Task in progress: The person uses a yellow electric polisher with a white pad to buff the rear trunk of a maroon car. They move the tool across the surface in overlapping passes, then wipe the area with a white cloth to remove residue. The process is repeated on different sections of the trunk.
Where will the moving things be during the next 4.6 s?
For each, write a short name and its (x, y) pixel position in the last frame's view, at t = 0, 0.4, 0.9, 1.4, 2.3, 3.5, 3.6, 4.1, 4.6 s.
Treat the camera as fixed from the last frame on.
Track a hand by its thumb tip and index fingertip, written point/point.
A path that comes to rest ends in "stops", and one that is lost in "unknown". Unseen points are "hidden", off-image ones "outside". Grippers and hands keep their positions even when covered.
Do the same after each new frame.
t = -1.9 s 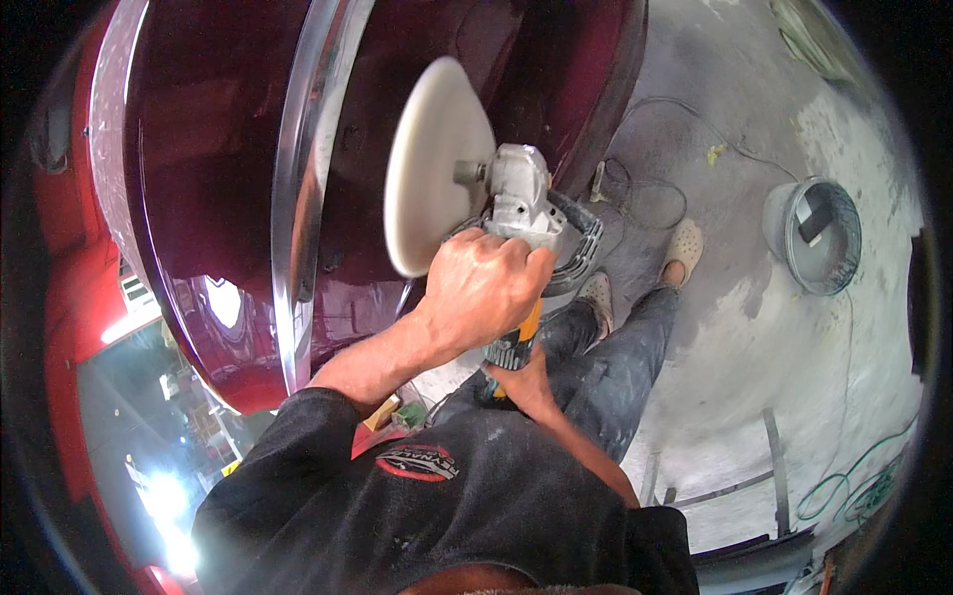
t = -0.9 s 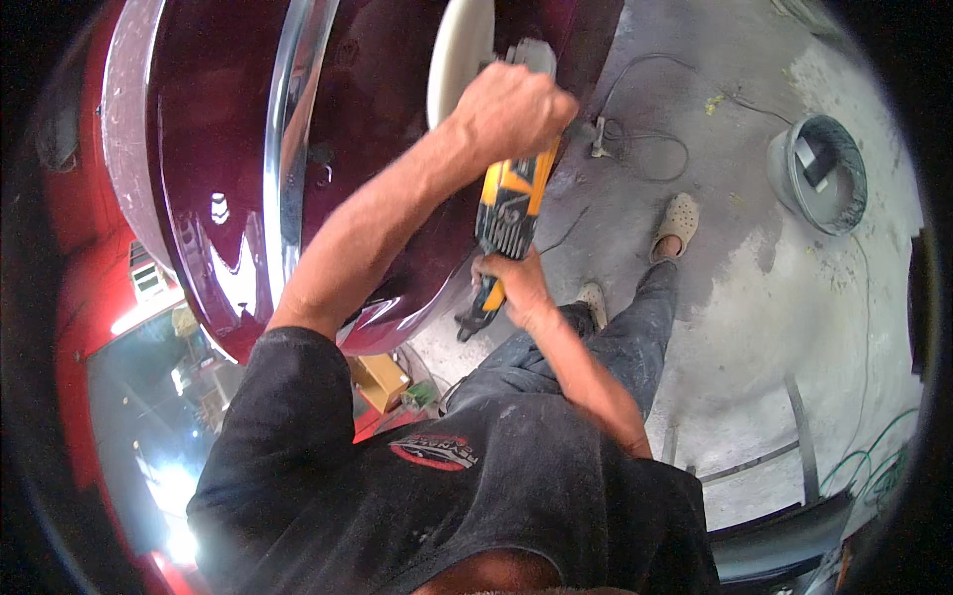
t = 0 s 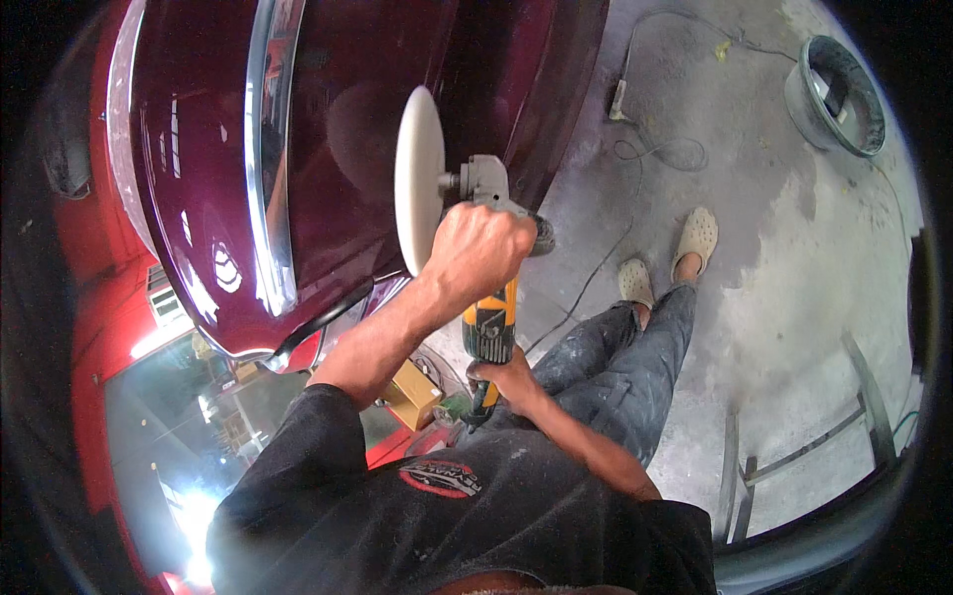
yellow electric polisher with white pad: (491, 256) (529, 118) (526, 105) (527, 75) (545, 43) (561, 92) (564, 48) (548, 76) (496, 248)
left hand: (512, 245)/(503, 240) (552, 77)/(549, 76) (513, 103)/(500, 83) (487, 83)/(461, 77) (501, 44)/(480, 39) (506, 101)/(480, 118) (518, 64)/(490, 76) (494, 103)/(472, 118) (446, 281)/(430, 287)
right hand: (470, 374)/(477, 343) (496, 237)/(499, 225) (543, 248)/(556, 213) (585, 216)/(608, 179) (632, 170)/(644, 124) (683, 188)/(678, 126) (705, 156)/(697, 96) (716, 171)/(704, 110) (614, 324)/(619, 271)

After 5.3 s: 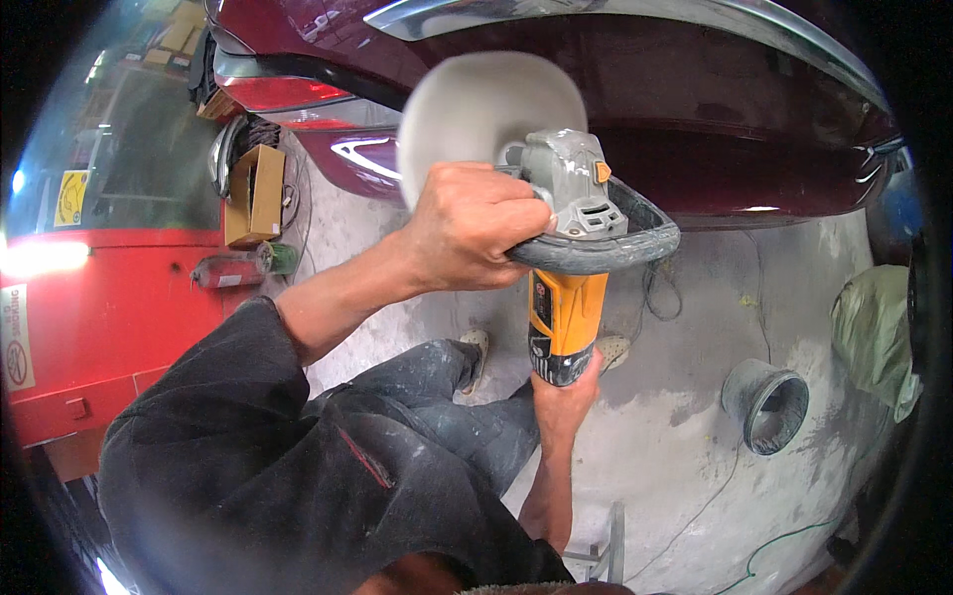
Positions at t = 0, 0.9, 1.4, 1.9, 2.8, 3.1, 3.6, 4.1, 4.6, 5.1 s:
yellow electric polisher with white pad: (570, 256) (582, 230) (613, 237) (566, 242) (660, 238) (561, 256) (748, 252) (619, 253) (571, 276) (570, 253)
left hand: (538, 236)/(512, 231) (543, 223)/(527, 220) (613, 234)/(609, 221) (546, 239)/(550, 235) (661, 218)/(665, 204) (548, 246)/(555, 233) (755, 223)/(757, 210) (606, 239)/(589, 224) (560, 258)/(560, 246) (545, 225)/(525, 217)
right hand: (538, 363)/(580, 337) (555, 330)/(604, 309) (550, 337)/(591, 318) (532, 358)/(567, 332) (552, 353)/(601, 322) (502, 380)/(546, 345) (651, 362)/(693, 342) (558, 389)/(606, 353) (525, 401)/(566, 367) (568, 422)/(609, 370)

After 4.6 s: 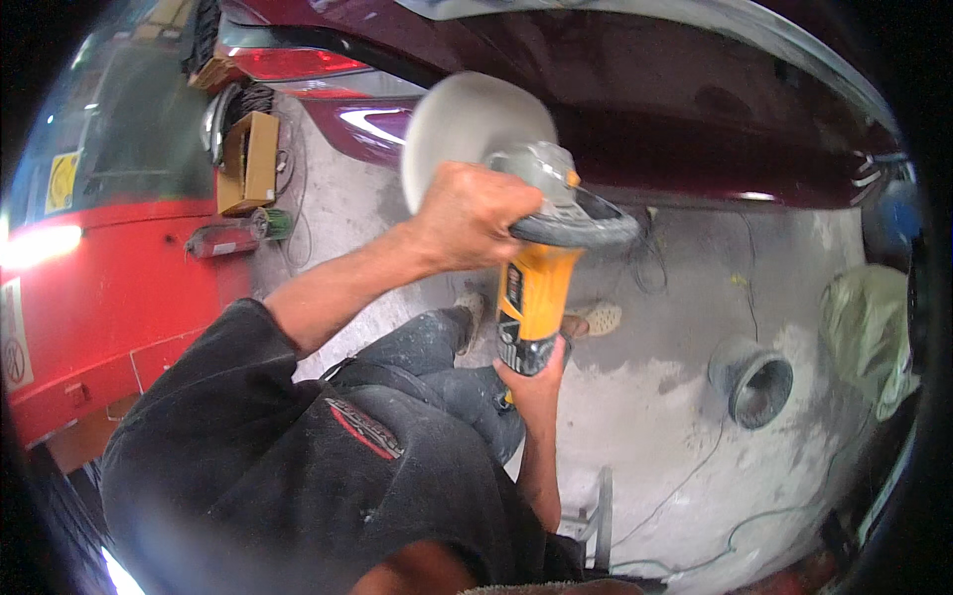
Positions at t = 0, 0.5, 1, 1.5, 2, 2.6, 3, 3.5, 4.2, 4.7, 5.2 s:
yellow electric polisher with white pad: (541, 242) (535, 222) (648, 186) (623, 185) (607, 178) (488, 97) (778, 183) (908, 250) (814, 171) (278, 49) (167, 44)
left hand: (523, 227)/(522, 215) (506, 197)/(485, 189) (601, 163)/(590, 148) (605, 153)/(572, 148) (573, 149)/(541, 111) (361, 57)/(289, 11) unknown
right hand: (498, 360)/(539, 329) (535, 383)/(577, 335) (697, 376)/(722, 320) (667, 376)/(691, 322) (655, 369)/(677, 296) (618, 329)/(646, 212) (721, 360)/(763, 266) (824, 355)/(852, 318) (752, 347)/(788, 269) (513, 243)/(529, 122) (385, 175)/(394, 52)

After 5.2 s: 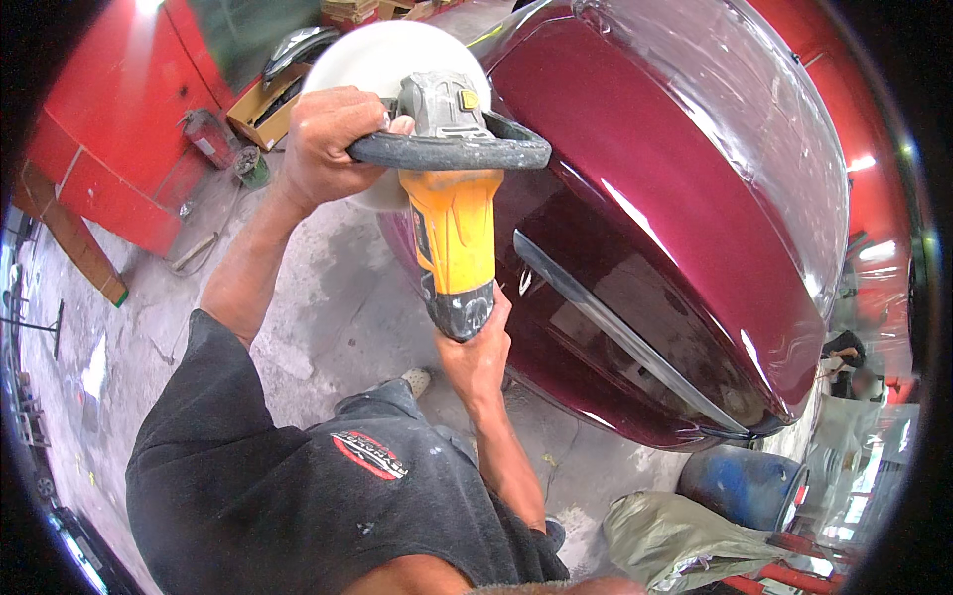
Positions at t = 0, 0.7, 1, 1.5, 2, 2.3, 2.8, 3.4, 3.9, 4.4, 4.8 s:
yellow electric polisher with white pad: (448, 174) (438, 156) (458, 134) (608, 340) (728, 459) (757, 430) (670, 341) (466, 183) (620, 170) (598, 53) (605, 19)
left hand: (410, 123)/(366, 141) (400, 102)/(352, 117) (407, 82)/(361, 95) (604, 332)/(571, 335) (743, 466)/(742, 454) (765, 438)/(763, 429) (635, 321)/(613, 294) (393, 130)/(396, 123) (587, 92)/(592, 94) (578, 19)/(587, 21) outside/(597, 4)
right hand: (444, 324)/(491, 282) (430, 301)/(477, 259) (436, 290)/(487, 248) (539, 439)/(596, 421) (630, 495)/(667, 491) (676, 514)/(716, 493) (577, 488)/(651, 441) (431, 374)/(527, 317) (515, 410)/(632, 367) (505, 145)/(643, 174) (573, 79)/(655, 103)

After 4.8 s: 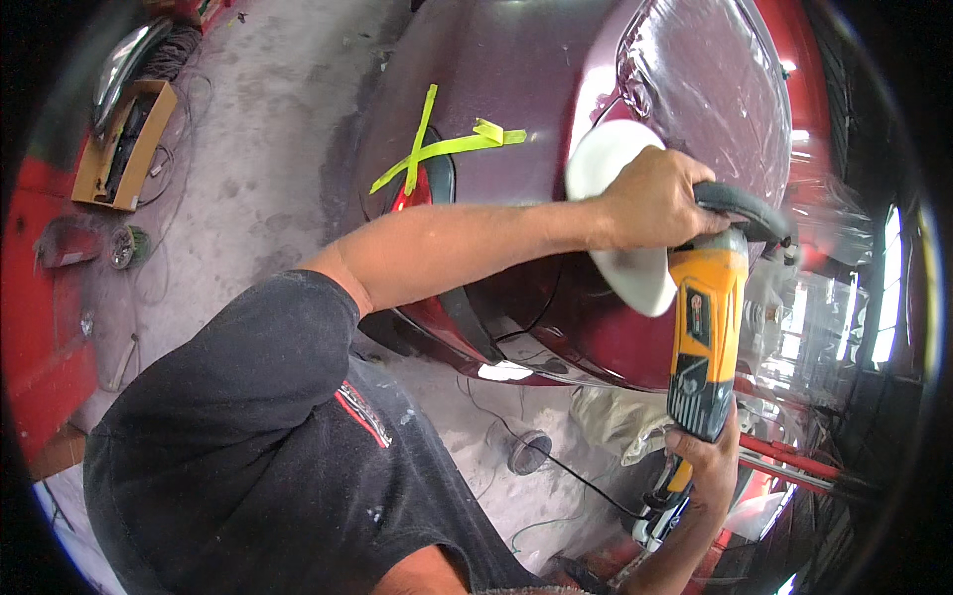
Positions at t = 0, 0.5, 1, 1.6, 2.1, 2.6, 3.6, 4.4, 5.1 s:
yellow electric polisher with white pad: (710, 256) (704, 268) (654, 403) (677, 293) (676, 312) (661, 367) (558, 394) (613, 276) (628, 200)
left hand: (715, 228)/(710, 210) (712, 242)/(709, 226) (661, 408)/(656, 392) (693, 255)/(683, 227) (697, 270)/(700, 257) (681, 323)/(681, 305) (596, 337)/(587, 298) (628, 198)/(624, 172) (618, 100)/(604, 73)
right hand: (671, 441)/(703, 386) (652, 444)/(684, 398) (571, 540)/(638, 495) (560, 493)/(631, 447) (528, 494)/(608, 461) (477, 522)/(569, 510) (274, 411)/(380, 493) (325, 344)/(466, 441) (331, 304)/(498, 404)

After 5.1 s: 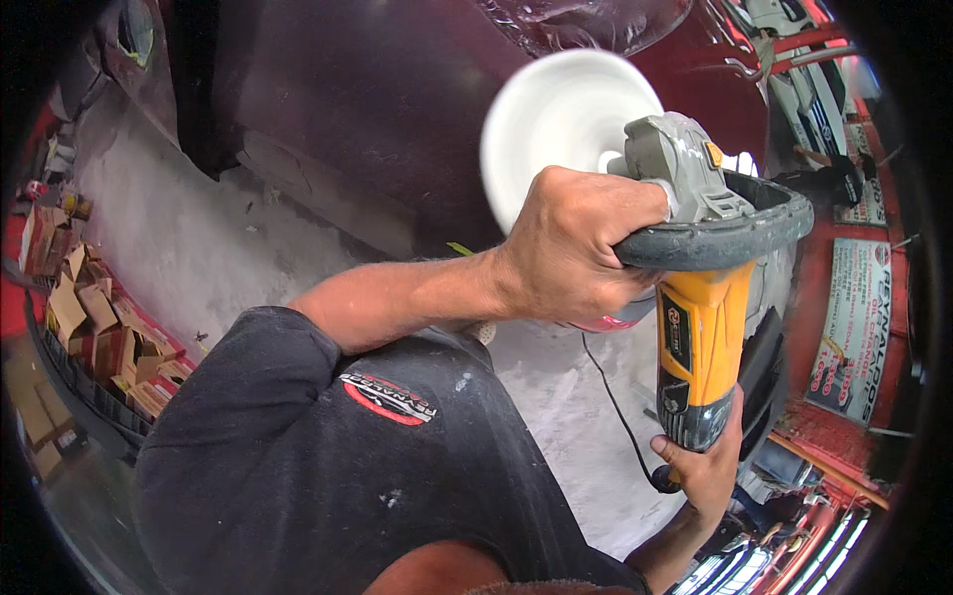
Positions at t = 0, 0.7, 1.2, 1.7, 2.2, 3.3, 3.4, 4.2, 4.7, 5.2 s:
yellow electric polisher with white pad: (697, 260) (705, 350) (683, 289) (616, 375) (640, 366) (637, 356) (633, 357) (660, 324) (658, 315) (711, 266)
left hand: (663, 266)/(635, 254) (703, 335)/(694, 320) (664, 293)/(643, 276) (603, 410)/(603, 411) (646, 394)/(647, 396) (657, 390)/(660, 400) (657, 391)/(660, 401) (683, 336)/(693, 332) (681, 322)/(689, 315) (733, 275)/(737, 270)
right hand: (649, 445)/(711, 375) (631, 470)/(684, 437) (614, 421)/(675, 373) (577, 445)/(614, 400) (576, 430)/(612, 396) (587, 411)/(617, 370) (580, 414)/(608, 373) (609, 390)/(615, 358) (630, 383)/(624, 353) (663, 342)/(662, 313)

